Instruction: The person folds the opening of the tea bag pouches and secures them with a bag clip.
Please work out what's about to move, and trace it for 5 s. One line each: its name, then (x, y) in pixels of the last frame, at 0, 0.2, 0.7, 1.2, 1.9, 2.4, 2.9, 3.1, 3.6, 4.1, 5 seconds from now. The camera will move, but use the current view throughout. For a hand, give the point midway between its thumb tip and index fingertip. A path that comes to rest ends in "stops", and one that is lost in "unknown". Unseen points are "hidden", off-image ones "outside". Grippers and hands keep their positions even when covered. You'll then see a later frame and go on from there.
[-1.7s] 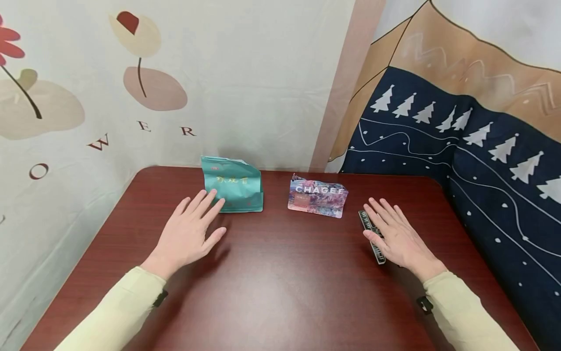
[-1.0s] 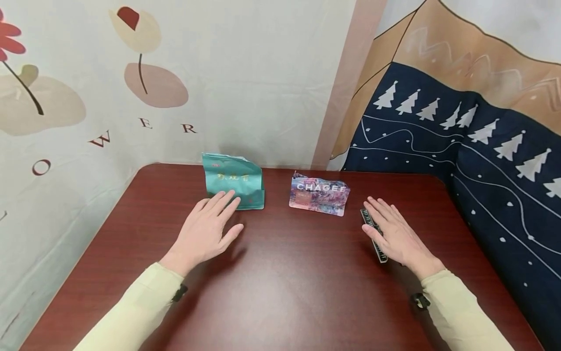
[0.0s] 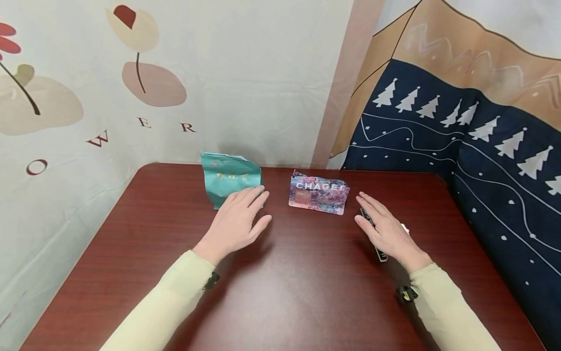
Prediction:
pink and purple CHAGEE tea pouch: (318, 194) (318, 194) (318, 194) (318, 194) (318, 194) (318, 194) (318, 194) (331, 196) (330, 195) (327, 195) (325, 197)
left hand: (261, 205) (268, 203) (285, 198) (298, 192) (314, 188) (320, 183) (321, 184) stops

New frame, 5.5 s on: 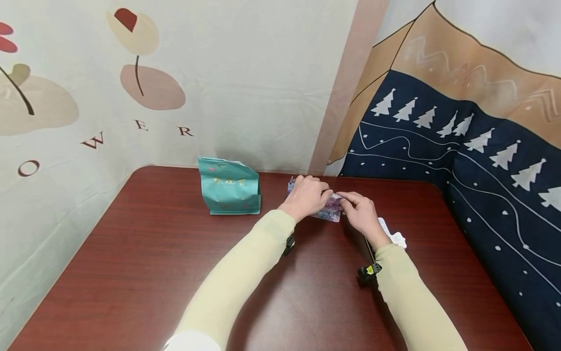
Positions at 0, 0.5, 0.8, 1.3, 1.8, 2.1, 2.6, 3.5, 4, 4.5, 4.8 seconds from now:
right hand: (332, 196) (329, 197) (329, 197) (330, 197) (331, 197) (332, 198) (333, 198) (333, 200) (339, 201) (350, 204) (355, 209)

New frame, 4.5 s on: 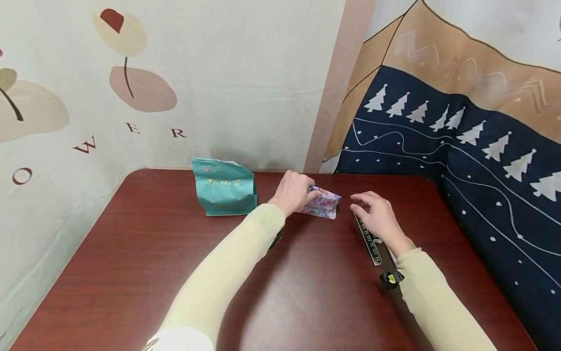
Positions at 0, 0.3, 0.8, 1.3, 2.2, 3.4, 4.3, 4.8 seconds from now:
dark green bag clip: (368, 239) (368, 239) (368, 239) (368, 239) (368, 237) (367, 237) (368, 224) (366, 216)
right hand: (345, 201) (351, 206) (362, 216) (368, 222) (371, 234) (366, 235) (363, 219) (361, 215)

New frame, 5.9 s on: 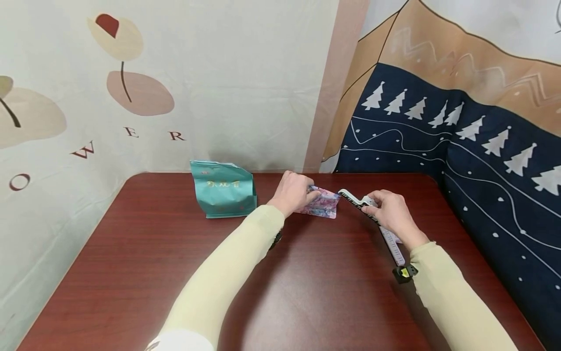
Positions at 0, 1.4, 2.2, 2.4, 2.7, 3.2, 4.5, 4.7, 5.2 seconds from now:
dark green bag clip: (361, 207) (357, 202) (355, 201) (355, 201) (354, 201) (352, 201) (343, 200) stops
right hand: (358, 205) (357, 204) (355, 203) (354, 203) (353, 202) (351, 202) (341, 200) stops

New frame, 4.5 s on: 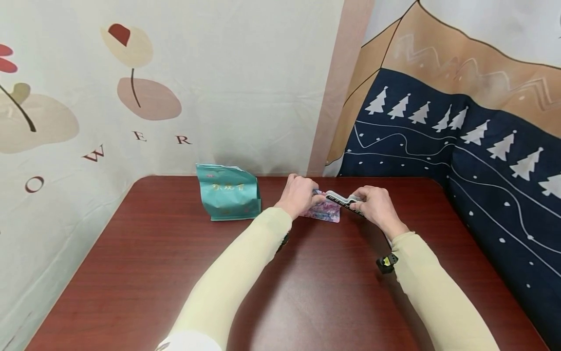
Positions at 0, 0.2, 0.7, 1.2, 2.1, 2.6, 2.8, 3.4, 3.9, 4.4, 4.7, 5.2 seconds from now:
dark green bag clip: (346, 203) (346, 203) (346, 202) (343, 201) (339, 199) (338, 199) (336, 198) (337, 199) (334, 198) stops
right hand: (345, 203) (344, 203) (344, 204) (343, 203) (338, 200) (338, 200) (337, 199) stops

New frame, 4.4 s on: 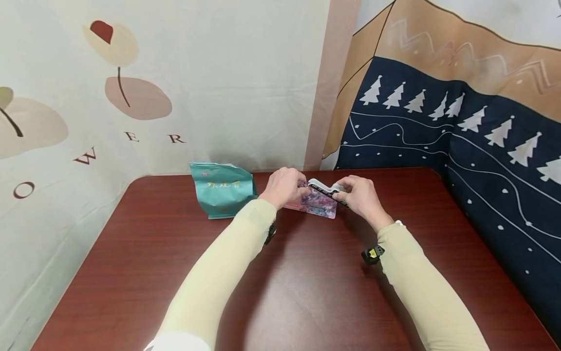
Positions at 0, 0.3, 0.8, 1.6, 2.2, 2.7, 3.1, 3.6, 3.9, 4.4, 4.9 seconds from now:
left hand: (301, 190) (301, 190) (301, 191) (300, 191) (301, 190) (301, 190) (301, 190) (301, 190) (302, 189) (295, 185) (280, 180)

